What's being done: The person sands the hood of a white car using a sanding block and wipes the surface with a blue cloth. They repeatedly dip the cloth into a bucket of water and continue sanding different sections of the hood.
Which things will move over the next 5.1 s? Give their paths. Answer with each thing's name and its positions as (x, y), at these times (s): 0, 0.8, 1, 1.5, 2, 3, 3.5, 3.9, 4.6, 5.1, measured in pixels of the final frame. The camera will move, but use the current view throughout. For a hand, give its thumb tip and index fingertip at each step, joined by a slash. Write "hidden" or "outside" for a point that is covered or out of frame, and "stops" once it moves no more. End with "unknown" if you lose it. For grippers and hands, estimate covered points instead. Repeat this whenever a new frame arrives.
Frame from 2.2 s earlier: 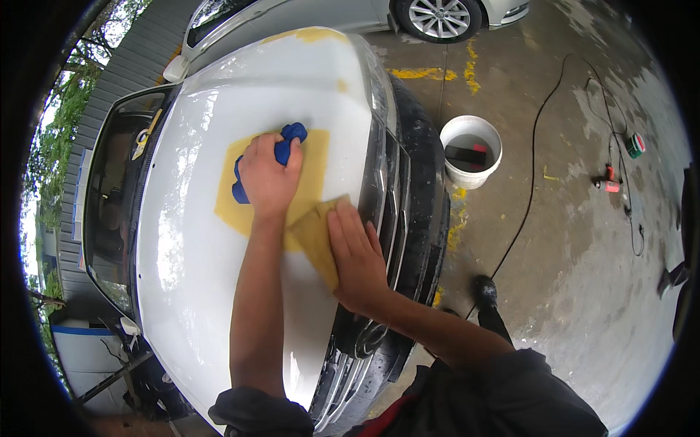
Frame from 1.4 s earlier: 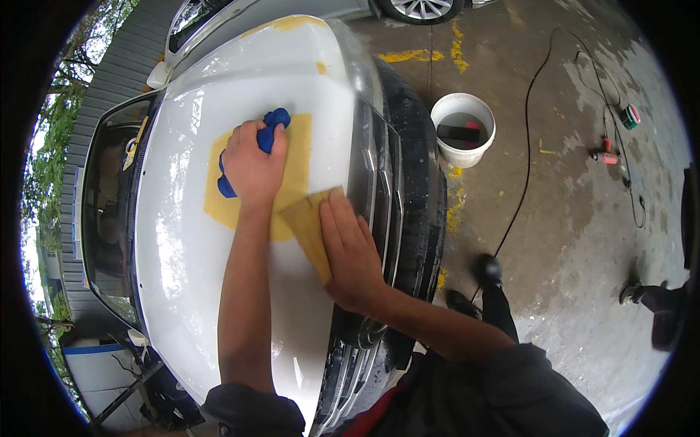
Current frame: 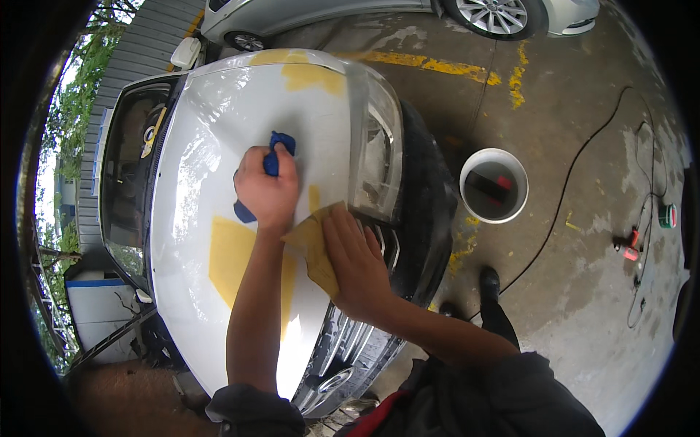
blue cloth: (270, 164) (260, 155) (264, 164) (265, 153) (269, 149) (264, 155) (266, 149) (264, 153) (267, 151) (262, 160)
yellow-backed sandpaper sheet: (320, 246) (324, 171) (318, 255) (317, 157) (324, 109) (317, 206) (323, 134) (310, 157) (315, 138) (314, 217)
left hand: (279, 144)/(271, 153) (268, 133)/(263, 148) (276, 150)/(268, 159) (271, 139)/(263, 150) (278, 136)/(267, 146) (274, 138)/(263, 149) (277, 134)/(265, 145) (276, 136)/(265, 146) (279, 135)/(267, 146) (272, 143)/(261, 151)
right hand: (326, 264)/(329, 209) (324, 198)/(338, 147) (327, 270)/(328, 222) (317, 177)/(330, 137) (316, 129)/(336, 97) (324, 230)/(329, 173) (321, 160)/(339, 113) (315, 182)/(330, 133) (316, 163)/(333, 117) (321, 217)/(328, 170)

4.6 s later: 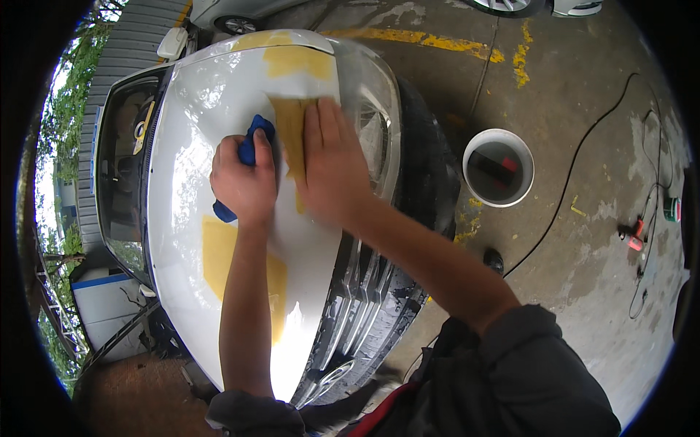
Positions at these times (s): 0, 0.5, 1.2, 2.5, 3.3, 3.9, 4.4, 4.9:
blue cloth: (247, 153) (242, 164) (242, 164) (251, 149) (247, 146) (247, 145) (245, 143) (258, 143)
yellow-backed sandpaper sheet: (297, 135) (302, 222) (311, 230) (324, 118) (305, 163) (304, 217) (306, 250) (304, 150)
left hand: (259, 135)/(247, 147) (252, 144)/(240, 154) (251, 141)/(241, 154) (261, 132)/(252, 143) (258, 125)/(246, 137) (259, 125)/(244, 132) (260, 130)/(246, 137) (270, 135)/(259, 141)
right hand: (300, 162)/(316, 110) (310, 221)/(314, 169) (315, 250)/(321, 193) (309, 156)/(322, 101) (311, 205)/(315, 148) (310, 252)/(319, 195) (313, 268)/(325, 217) (309, 177)/(309, 139)

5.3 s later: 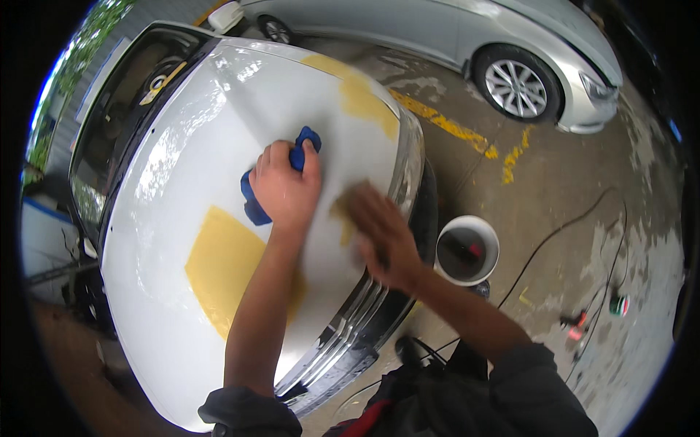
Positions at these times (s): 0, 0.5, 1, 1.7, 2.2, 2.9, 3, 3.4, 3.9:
blue cloth: (294, 161) (261, 171) (248, 246) (249, 278) (245, 292) (242, 286) (244, 298) (245, 302) (244, 289)
yellow-backed sandpaper sheet: (348, 216) (333, 167) (336, 235) (345, 238) (359, 225) (335, 235) (368, 177) (375, 173) (356, 199)
left hand: (306, 141)/(294, 151) (267, 149)/(258, 167) (225, 248)/(243, 252) (255, 263)/(243, 280) (250, 281)/(238, 295) (249, 272)/(235, 288) (250, 285)/(237, 301) (251, 288)/(239, 304) (251, 276)/(240, 292)
right hand: (357, 236)/(352, 202) (346, 187)/(322, 160) (353, 239)/(324, 226) (384, 225)/(322, 224) (395, 220)/(336, 203) (364, 236)/(312, 202) (388, 194)/(349, 161) (395, 191)/(356, 157) (369, 208)/(333, 174)

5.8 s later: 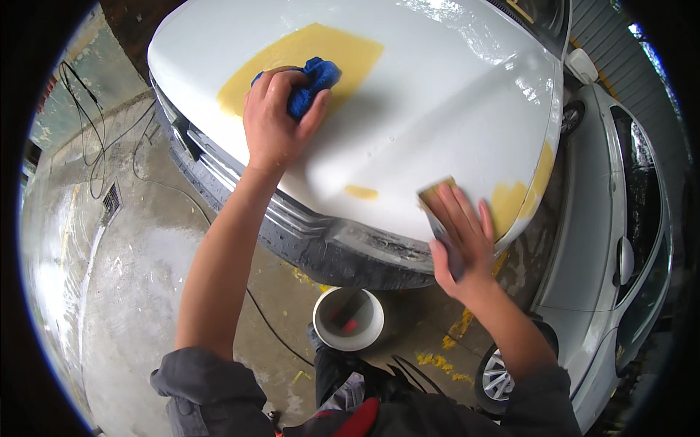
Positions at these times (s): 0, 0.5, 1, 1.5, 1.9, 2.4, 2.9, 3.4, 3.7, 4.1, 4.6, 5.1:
blue cloth: (304, 87) (329, 90) (306, 100) stops
yellow-backed sandpaper sheet: (441, 216) (390, 182) (483, 154) (404, 250) (462, 221) (459, 220) (434, 214) (468, 229) (468, 227) (445, 211) (484, 230) (373, 195)
left hand: (326, 95)/(305, 80) (348, 103)/(329, 85) (441, 182)/(394, 113) (388, 269)/(374, 247) (452, 240)/(429, 221) (453, 239)/(420, 225) (438, 238)/(399, 221) (462, 249)/(426, 232) (463, 249)/(429, 233) (446, 239)/(407, 220) (471, 248)/(442, 228) (396, 218)/(343, 206)
right hand: (421, 239)/(428, 193) (399, 207)/(396, 164) (493, 173)/(473, 150) (381, 109)/(375, 100) (371, 99)/(365, 94) stops

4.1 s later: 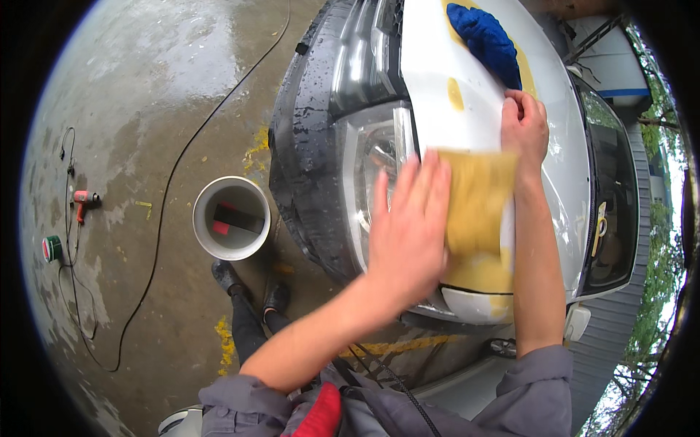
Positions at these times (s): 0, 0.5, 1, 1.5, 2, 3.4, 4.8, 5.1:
yellow-backed sandpaper sheet: (466, 203) (470, 260) (445, 119) (454, 164) (458, 152) (467, 195) (466, 167) (460, 176)
left hand: (428, 230)/(438, 165) (434, 264)/(449, 208) (423, 161)/(421, 92) (421, 192)/(425, 122) (422, 178)/(430, 114) (427, 198)/(445, 132) (430, 195)/(450, 122) (423, 205)/(446, 133)
right hand: (511, 101)/(508, 96) (512, 105)/(508, 100) (511, 102)/(508, 97) (514, 111)/(512, 105) (517, 115)/(514, 106) (515, 112)/(512, 104) stops

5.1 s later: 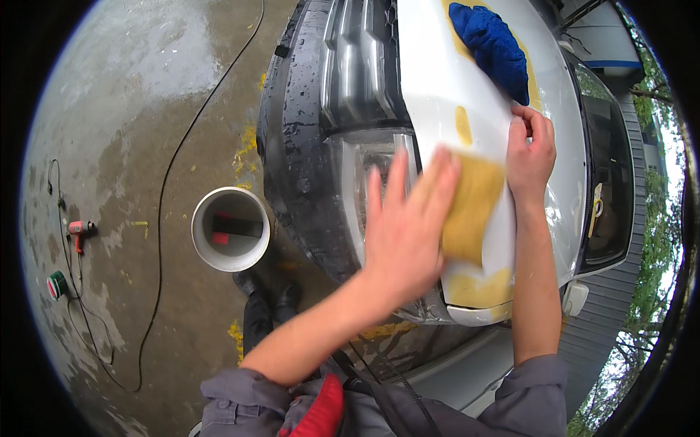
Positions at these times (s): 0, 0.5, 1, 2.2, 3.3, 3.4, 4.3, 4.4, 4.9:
yellow-backed sandpaper sheet: (464, 204) (480, 273) (476, 252) (474, 233) (478, 263) (477, 269) (475, 243) (474, 219) (478, 222)
left hand: (426, 230)/(449, 161) (439, 286)/(459, 228) (433, 268)/(453, 209) (439, 256)/(458, 193) (437, 274)/(442, 226) (435, 276)/(442, 230) (436, 263)/(440, 200) (433, 245)/(436, 184) (436, 245)/(443, 185)

